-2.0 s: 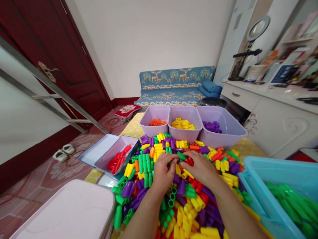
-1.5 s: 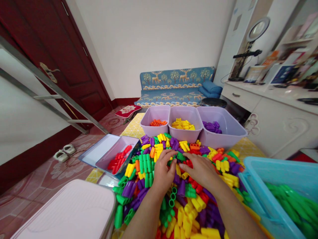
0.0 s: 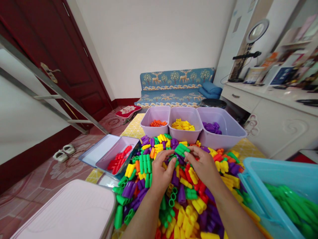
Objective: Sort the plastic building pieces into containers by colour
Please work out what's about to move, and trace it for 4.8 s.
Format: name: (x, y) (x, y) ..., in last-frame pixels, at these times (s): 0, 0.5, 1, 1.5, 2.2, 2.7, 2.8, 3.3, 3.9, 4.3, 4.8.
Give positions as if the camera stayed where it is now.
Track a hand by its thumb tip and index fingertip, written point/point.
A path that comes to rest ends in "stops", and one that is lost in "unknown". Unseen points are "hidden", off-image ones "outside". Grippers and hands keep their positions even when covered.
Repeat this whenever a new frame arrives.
green plastic building pieces: (182, 150) (303, 158) hidden hidden hidden hidden hidden hidden hidden hidden hidden
green plastic building pieces: (145, 164) (145, 164) (153, 160) (162, 157) (177, 162) (281, 149) (302, 156) hidden hidden hidden hidden
green plastic building pieces: hidden hidden hidden hidden hidden (176, 161) (176, 161) (176, 161) (181, 157) (299, 156) hidden
left hand: (175, 158)/(175, 152) (174, 158)/(177, 156) (158, 156)/(154, 146) (166, 155)/(166, 145) (172, 154)/(168, 150) (172, 158)/(170, 149) (172, 157)/(169, 148) (170, 155)/(168, 147) (174, 164)/(177, 150) (179, 166)/(177, 152) (175, 162)/(175, 155)
right hand: (185, 153)/(183, 151) (281, 151)/(272, 144) (220, 141)/(214, 140) (194, 145)/(190, 146) (181, 164)/(179, 162) (274, 147)/(267, 143) (301, 157)/(284, 145) (190, 150)/(187, 148) (184, 158)/(183, 154) (286, 154)/(270, 144) (190, 172)/(187, 162)

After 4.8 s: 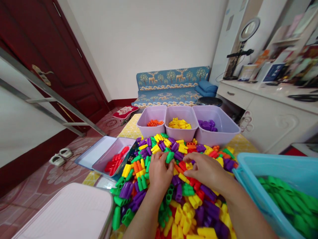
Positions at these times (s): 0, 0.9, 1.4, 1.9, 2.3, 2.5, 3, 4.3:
red plastic building pieces: hidden (177, 157) (174, 158) (175, 159) (147, 144) (120, 147) hidden hidden
left hand: (171, 160)/(171, 154) (171, 159)/(172, 149) (175, 160)/(175, 152) (171, 156)/(173, 154) (148, 148)/(150, 147) (123, 146)/(125, 145) (153, 151)/(152, 141) (165, 154)/(168, 152)
right hand: (186, 169)/(183, 160) (177, 158)/(173, 154) (177, 158)/(175, 153) (176, 157)/(174, 153) (178, 152)/(176, 148) (177, 153)/(175, 150) (177, 154)/(175, 152) (176, 159)/(175, 159)

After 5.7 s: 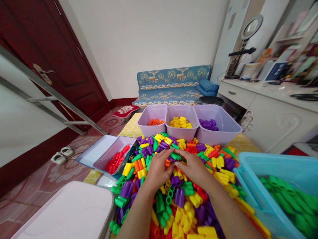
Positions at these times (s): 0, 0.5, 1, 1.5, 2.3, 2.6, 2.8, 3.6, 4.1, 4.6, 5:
green plastic building pieces: (175, 157) (231, 134) hidden hidden hidden hidden hidden hidden hidden hidden hidden
purple plastic building pieces: hidden hidden hidden hidden hidden hidden hidden (170, 154) (168, 153) (172, 155) (178, 162)
left hand: (173, 164)/(175, 149) (172, 158)/(171, 150) (172, 159)/(172, 149) (172, 161)/(168, 150) (174, 164)/(174, 150) (174, 164)/(174, 150) (174, 165)/(174, 148) (168, 155)/(168, 154) (166, 154)/(165, 152) (167, 154)/(169, 151) (165, 152)/(167, 155)
right hand: (177, 162)/(173, 150) (224, 139)/(221, 137) (297, 147)/(291, 129) (183, 158)/(183, 151) (180, 162)/(178, 148) (181, 164)/(177, 150) (179, 165)/(174, 149) (183, 152)/(180, 146) (190, 149)/(191, 144) (176, 157)/(174, 149) (180, 162)/(176, 159)

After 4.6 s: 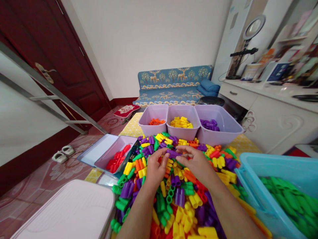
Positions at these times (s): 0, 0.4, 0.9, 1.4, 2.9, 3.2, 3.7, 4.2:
purple plastic building pieces: (173, 155) (180, 161) (225, 130) hidden hidden hidden hidden hidden
yellow plastic building pieces: hidden hidden hidden hidden (181, 159) (186, 124) hidden hidden
green plastic building pieces: hidden hidden hidden hidden hidden (185, 161) (183, 161) (179, 163)
left hand: (169, 154)/(170, 151) (166, 152)/(168, 155) (173, 160)/(167, 158) (170, 163)/(175, 156) (166, 153)/(168, 152) (168, 154)/(169, 152) (171, 158)/(174, 157) (180, 166)/(179, 157)
right hand: (177, 157)/(176, 149) (181, 162)/(177, 159) (194, 142)/(192, 142) (183, 151)/(181, 149) (182, 157)/(180, 154) (197, 142)/(204, 127) (181, 163)/(183, 156) (183, 165)/(179, 158)

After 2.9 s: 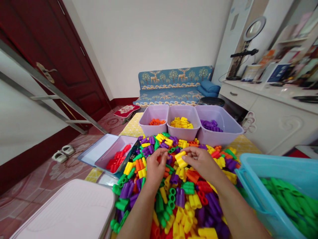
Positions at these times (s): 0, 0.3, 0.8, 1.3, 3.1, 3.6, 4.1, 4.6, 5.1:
yellow plastic building pieces: (181, 159) (186, 124) hidden hidden hidden hidden hidden hidden hidden
green plastic building pieces: hidden (185, 162) (183, 161) (179, 163) (280, 158) outside hidden hidden hidden
green plastic building piece: hidden hidden hidden hidden hidden hidden (174, 160) (210, 134) hidden
left hand: (167, 153)/(168, 152) (168, 154)/(170, 152) (171, 159)/(174, 157) (180, 166)/(179, 157) (174, 162)/(177, 156) (174, 160)/(176, 155) (171, 155)/(174, 151) (165, 152)/(167, 149) (163, 154)/(156, 148)
right hand: (183, 158)/(180, 154) (197, 143)/(204, 128) (181, 164)/(183, 157) (183, 165)/(179, 158) (275, 141)/(277, 143) outside/(305, 143) (179, 155)/(180, 147) (211, 140)/(213, 138) (207, 138)/(203, 137)

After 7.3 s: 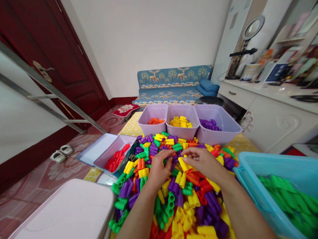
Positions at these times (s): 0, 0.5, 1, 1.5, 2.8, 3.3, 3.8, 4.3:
left hand: (171, 158)/(177, 153) (167, 155)/(168, 150) (175, 166)/(175, 152) (173, 158)/(174, 152) (172, 163)/(173, 150) (170, 159)/(175, 153) (168, 155)/(169, 149) (171, 162)/(172, 147)
right hand: (184, 159)/(181, 157) (189, 148)/(188, 140) (180, 164)/(174, 152) (181, 158)/(178, 157) (179, 165)/(176, 154) (181, 156)/(180, 158) (196, 141)/(196, 136) (177, 162)/(172, 151)

